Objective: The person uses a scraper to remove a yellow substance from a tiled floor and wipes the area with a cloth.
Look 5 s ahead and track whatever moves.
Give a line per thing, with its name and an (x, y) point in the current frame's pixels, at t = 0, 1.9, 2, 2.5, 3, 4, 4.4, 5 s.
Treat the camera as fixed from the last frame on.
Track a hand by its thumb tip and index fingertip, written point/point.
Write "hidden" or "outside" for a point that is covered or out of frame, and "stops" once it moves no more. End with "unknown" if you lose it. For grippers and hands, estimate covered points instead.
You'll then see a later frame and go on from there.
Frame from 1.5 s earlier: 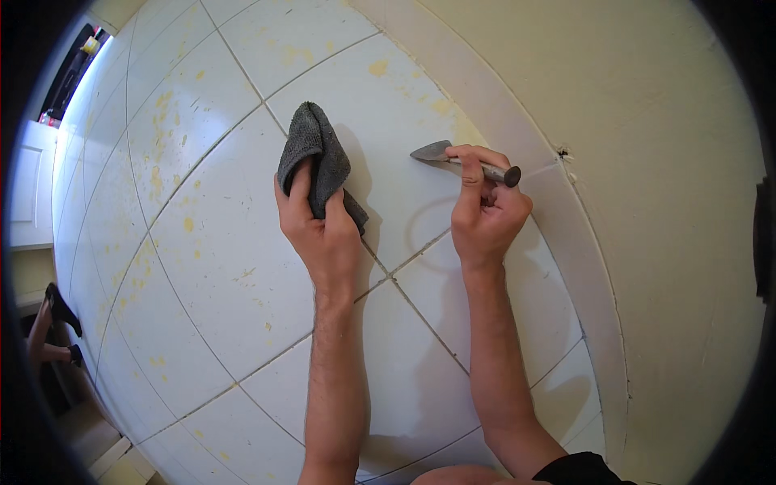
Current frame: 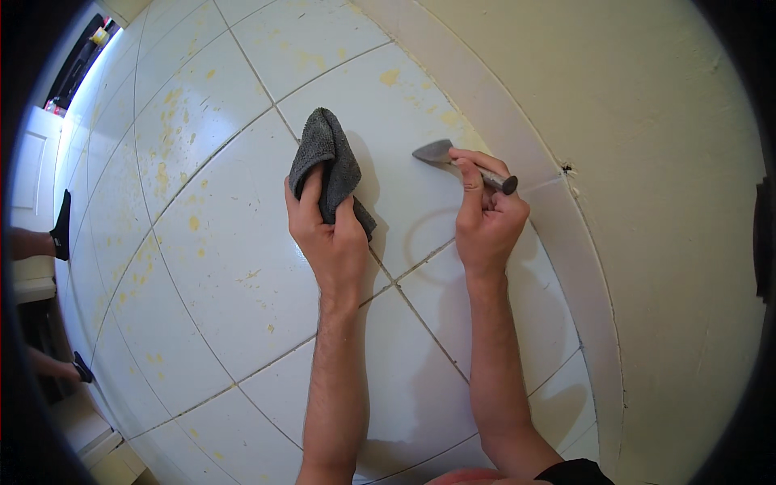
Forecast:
metal scraper: (462, 164) (463, 162) (453, 155) (449, 162) (490, 189) (485, 211) (487, 198) (477, 207)
right hand: (462, 163)/(459, 159) (462, 158)/(461, 152) (456, 160)/(456, 153) (449, 161)/(449, 157) (499, 183)/(495, 178) (503, 197)/(488, 210) (502, 182)/(482, 201) (470, 269)/(459, 235)

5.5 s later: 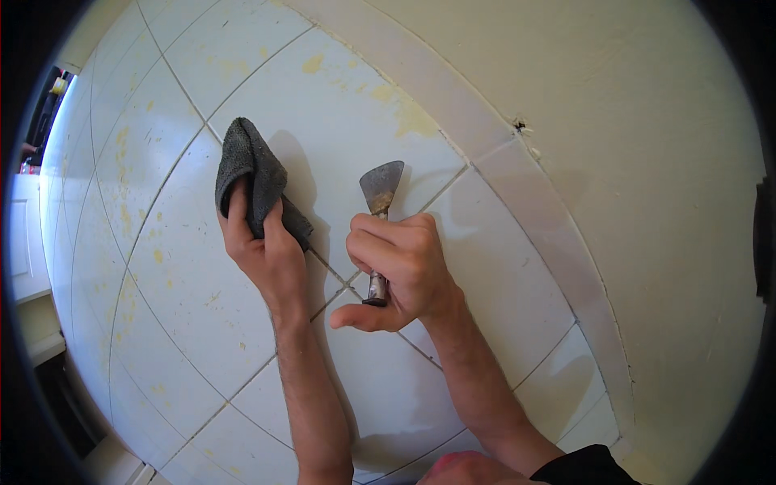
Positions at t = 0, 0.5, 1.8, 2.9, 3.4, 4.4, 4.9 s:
metal scraper: (380, 228) (472, 218) (490, 213) (489, 211) (493, 217) (488, 213) (486, 208)
right hand: (326, 327)/(386, 267) (457, 246)/(477, 245) (523, 230)/(513, 247) (519, 227)/(511, 246) (529, 228)/(517, 249) (527, 218)/(512, 240) (522, 223)/(514, 243)

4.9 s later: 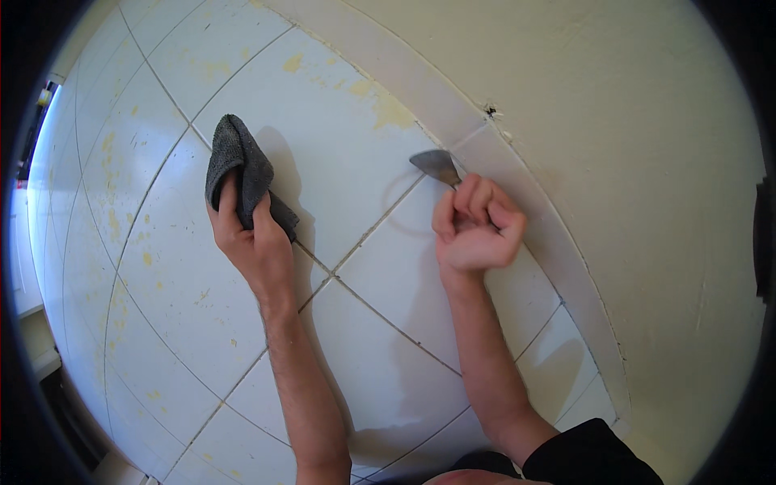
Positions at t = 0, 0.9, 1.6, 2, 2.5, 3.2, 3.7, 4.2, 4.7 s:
right hand: (499, 206)/(492, 226) (501, 207)/(493, 226) (490, 205)/(489, 216) (478, 208)/(479, 222) (487, 201)/(487, 214) (479, 202)/(482, 214) (489, 206)/(489, 220) (482, 198)/(487, 210) (492, 203)/(493, 220)

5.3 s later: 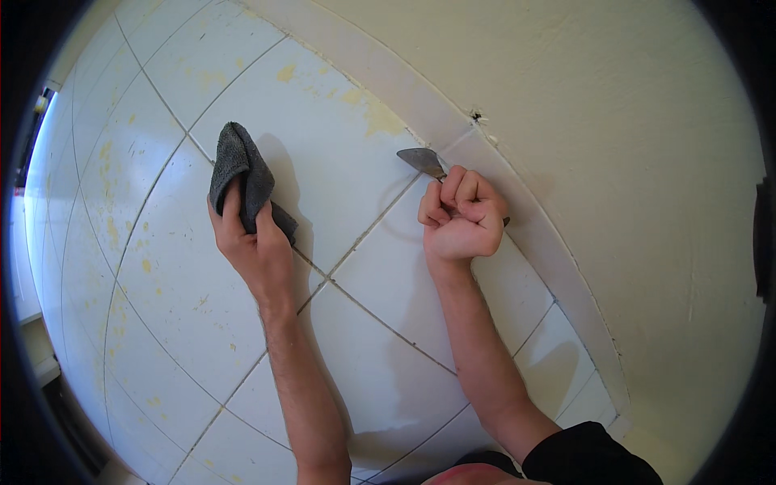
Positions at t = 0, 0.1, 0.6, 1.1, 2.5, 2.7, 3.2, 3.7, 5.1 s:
metal scraper: (450, 186) (452, 191) (458, 197) (445, 191) (437, 202) (433, 206) (448, 197) (429, 187) (443, 192)
right hand: (468, 205)/(476, 214) (465, 210)/(475, 219) (471, 229)/(480, 227) (447, 206)/(456, 222) (494, 200)/(458, 252) (497, 200)/(465, 252) (490, 213)/(480, 239) (469, 196)/(465, 226) (485, 206)/(478, 230)

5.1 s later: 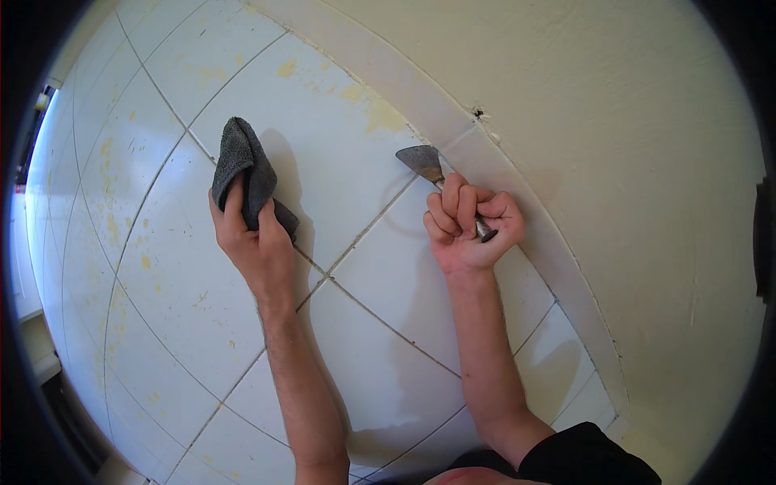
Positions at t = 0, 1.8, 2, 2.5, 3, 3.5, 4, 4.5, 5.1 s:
metal scraper: (444, 189) (439, 188) (444, 189) (443, 194) (445, 192) (433, 178) (438, 175) (444, 188) (441, 184)
right hand: (487, 204)/(479, 228) (482, 209)/(472, 231) (486, 208)/(475, 230) (484, 208)/(473, 232) (488, 204)/(477, 228) (475, 192)/(469, 220) (482, 188)/(474, 214) (483, 207)/(474, 228) (482, 204)/(473, 227)

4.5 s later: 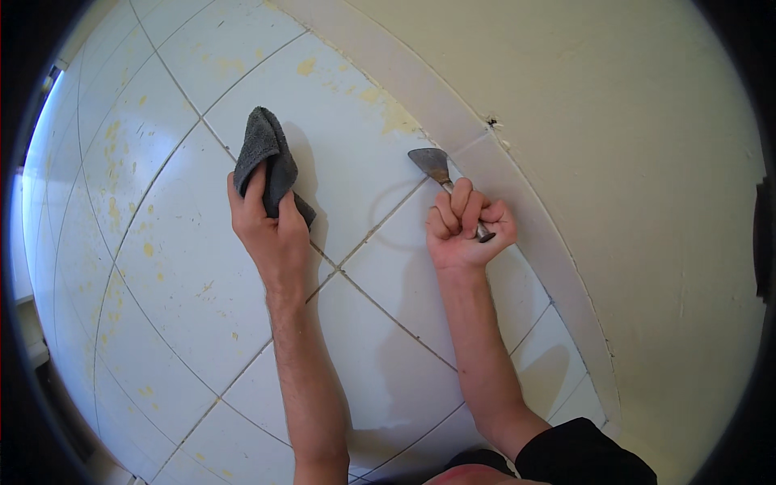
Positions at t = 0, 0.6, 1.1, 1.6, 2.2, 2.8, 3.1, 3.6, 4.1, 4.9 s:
metal scraper: (451, 190) (449, 186) (440, 180) (440, 183) (448, 189) (449, 181) (456, 189) (444, 190) (439, 178) (434, 176)
right hand: (487, 209)/(478, 229) (486, 206)/(477, 228) (481, 202)/(472, 225) (477, 201)/(470, 223) (487, 212)/(475, 232) (491, 202)/(480, 224) (495, 209)/(482, 229) (480, 210)/(470, 231) (480, 195)/(472, 216) (468, 193)/(462, 216)

